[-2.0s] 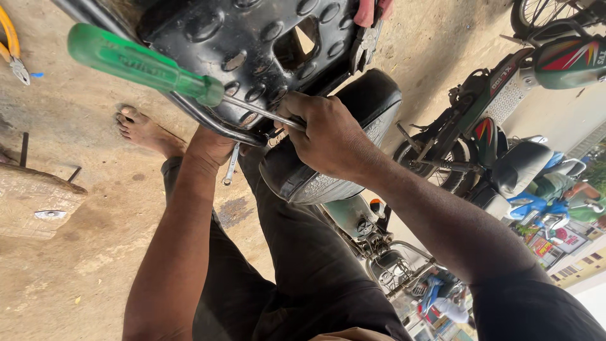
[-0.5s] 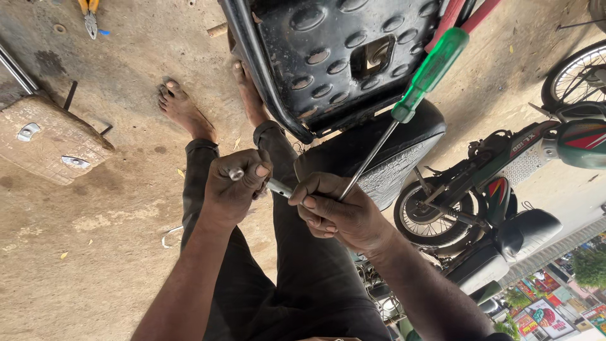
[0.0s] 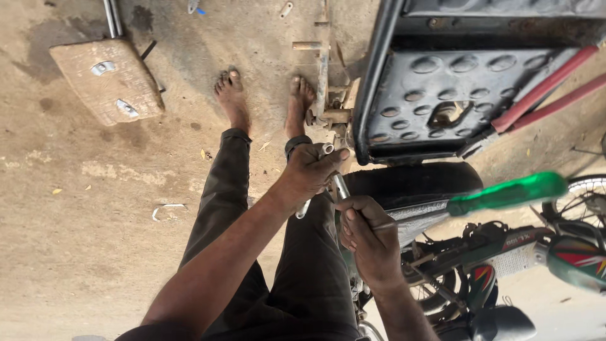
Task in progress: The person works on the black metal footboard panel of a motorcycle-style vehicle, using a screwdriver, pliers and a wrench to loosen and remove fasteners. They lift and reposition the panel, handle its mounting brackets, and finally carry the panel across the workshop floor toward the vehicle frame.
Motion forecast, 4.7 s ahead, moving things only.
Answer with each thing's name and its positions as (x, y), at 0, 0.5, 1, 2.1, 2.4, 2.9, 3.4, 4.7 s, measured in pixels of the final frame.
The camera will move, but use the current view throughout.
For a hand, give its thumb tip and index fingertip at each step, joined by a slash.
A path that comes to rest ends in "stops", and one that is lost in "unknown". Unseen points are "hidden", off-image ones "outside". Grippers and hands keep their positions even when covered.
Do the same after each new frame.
green-handled screwdriver: (469, 203) (439, 232) hidden hidden hidden hidden hidden hidden
silver ring wrench: (314, 182) (316, 193) (351, 127) (221, 26) (204, 61) stops
red-handled pliers: (530, 104) (530, 104) (530, 104) (530, 104) (530, 104) (515, 116) (522, 117) (503, 180)
black metal footboard panel: (469, 62) (469, 62) (469, 62) (469, 62) (469, 62) (469, 62) (494, 37) (114, 53)
left hand: (343, 152)/(331, 171) (326, 153)/(315, 181) (324, 147)/(322, 151) (260, 100)/(256, 81) (268, 117)/(268, 111) (371, 57)/(359, 37) (421, 15)/(400, 17) (75, 86)/(37, 46)
right hand: (351, 210)/(338, 207) (332, 207)/(324, 203) (325, 180)/(319, 178) (365, 175)/(370, 166) (482, 154)/(524, 143) (509, 130)/(518, 125) (535, 100)/(506, 116) (526, 199)/(470, 181)

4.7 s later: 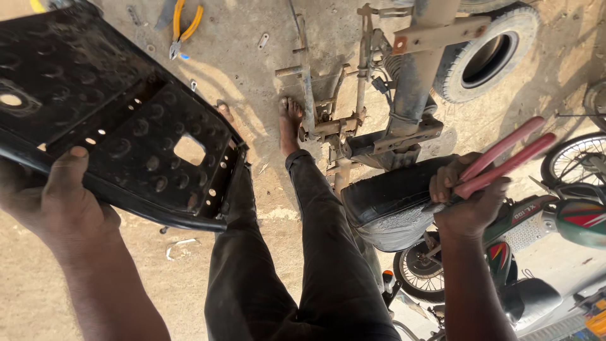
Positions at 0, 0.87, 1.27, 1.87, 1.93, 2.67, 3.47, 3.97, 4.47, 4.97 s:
red-handled pliers: (488, 170) (481, 173) (464, 154) (267, 44) (250, 19) (167, 6) outside hidden hidden hidden
black metal footboard panel: (114, 118) (107, 11) outside outside outside (135, 4) outside (173, 9) stops
left hand: (85, 157)/(48, 130) (240, 124)/(239, 109) (250, 156)/(244, 145) (195, 163)/(191, 155) (201, 156)/(197, 147) (257, 110)/(252, 107) (198, 91)/(218, 80) (188, 98)/(201, 95) (187, 106)/(196, 102) (180, 104)/(191, 102)
right hand: (514, 183)/(460, 174) (482, 183)/(455, 165) (447, 166)/(444, 153) (267, 64)/(275, 42) (260, 45)/(266, 21) (176, 6)/outside outside (265, 71)/(261, 76) (244, 89)/(247, 98) (230, 93)/(238, 101)

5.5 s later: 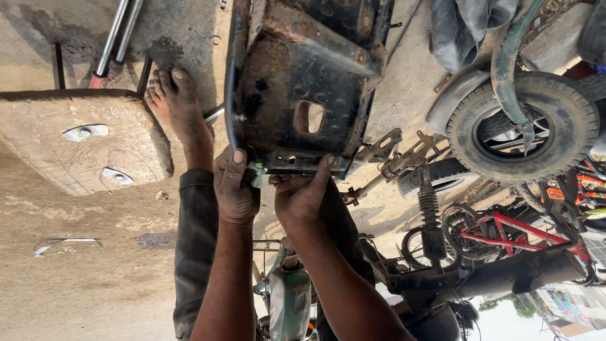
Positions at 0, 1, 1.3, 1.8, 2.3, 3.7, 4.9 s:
black metal footboard panel: (308, 62) (317, 32) (315, 10) outside outside (292, 41) (283, 28)
left hand: (236, 151)/(255, 156) (280, 145)/(271, 130) (280, 122)/(272, 120) (281, 65)/(268, 67) (283, 58)/(274, 70) (207, 124)/(213, 112) (205, 128)/(200, 105)
right hand: (332, 159)/(300, 149) (299, 139)/(278, 140) (300, 132)/(273, 128) (321, 115)/(255, 92) (313, 111)/(260, 93) (280, 163)/(253, 167) (254, 162)/(239, 167)

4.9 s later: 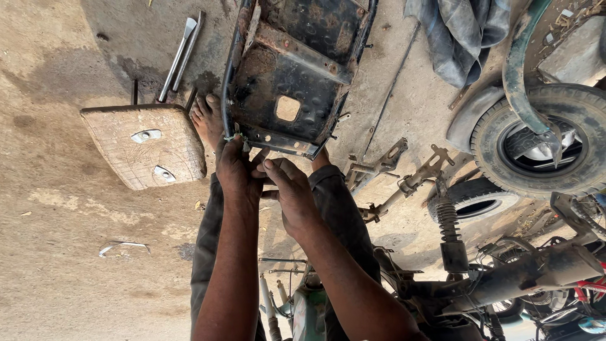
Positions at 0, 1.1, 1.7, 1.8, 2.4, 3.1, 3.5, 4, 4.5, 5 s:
black metal footboard panel: (295, 62) (297, 63) (311, 68) (311, 65) (322, 72) (302, 79) outside stops
left hand: (235, 140)/(233, 124) (237, 136)/(238, 128) (265, 127)/(264, 137) (265, 126)/(265, 137) (305, 144)/(288, 141) (219, 130)/(231, 117) unknown
right hand: (270, 163)/(260, 171) (283, 155)/(266, 160) (286, 153)/(270, 158) (286, 152)/(271, 157) (337, 145)/(306, 146) (303, 150)/(289, 148) (289, 156)/(274, 158) (287, 142)/(273, 148) (305, 184)/(306, 188) (339, 307)/(340, 300)

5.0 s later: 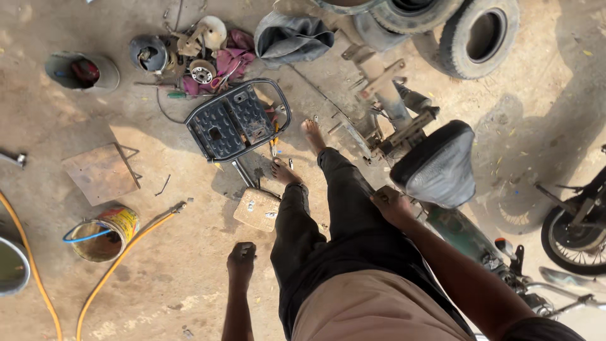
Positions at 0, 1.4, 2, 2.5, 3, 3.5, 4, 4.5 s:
left hand: (255, 244)/(254, 243) (274, 238)/(271, 233) (307, 213)/(303, 209) (284, 184)/(278, 178) (335, 187)/(330, 180) (446, 265)/(453, 251) (469, 271)/(484, 255) (478, 268)/(472, 242)
right hand: (371, 198)/(377, 195) (474, 294)/(469, 297) (508, 336)/(507, 340) (458, 319)/(462, 324) (465, 323)/(466, 326) (482, 319)/(512, 331) (486, 331)/(515, 340) (485, 332)/(512, 340)

